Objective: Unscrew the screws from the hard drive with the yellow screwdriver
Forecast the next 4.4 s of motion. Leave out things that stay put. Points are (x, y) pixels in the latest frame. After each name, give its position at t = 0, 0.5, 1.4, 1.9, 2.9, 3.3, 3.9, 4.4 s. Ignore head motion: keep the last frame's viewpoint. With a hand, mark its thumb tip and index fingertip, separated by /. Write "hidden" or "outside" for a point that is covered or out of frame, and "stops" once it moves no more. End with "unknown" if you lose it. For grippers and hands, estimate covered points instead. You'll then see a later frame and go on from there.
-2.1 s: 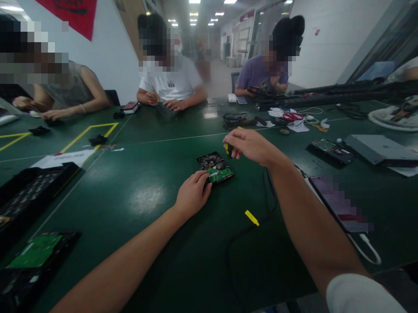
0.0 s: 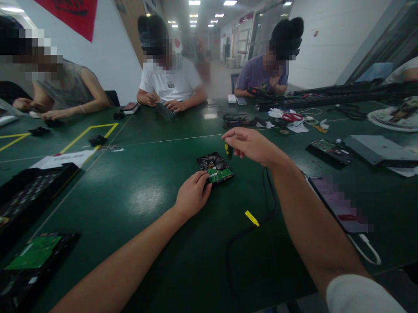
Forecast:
right hand: (226, 140)/(223, 142) (225, 140)/(225, 145) (225, 144)/(224, 146) (227, 141)/(224, 144) (227, 139)/(224, 144) (224, 142)/(228, 145) (224, 137)/(225, 147) (225, 143)/(232, 145)

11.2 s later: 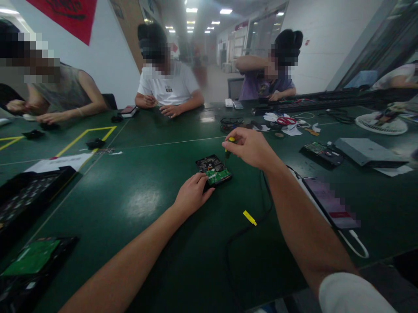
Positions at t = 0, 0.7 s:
yellow and black screwdriver: (229, 149) (245, 174)
right hand: (222, 145)/(227, 145) (245, 178)/(244, 172)

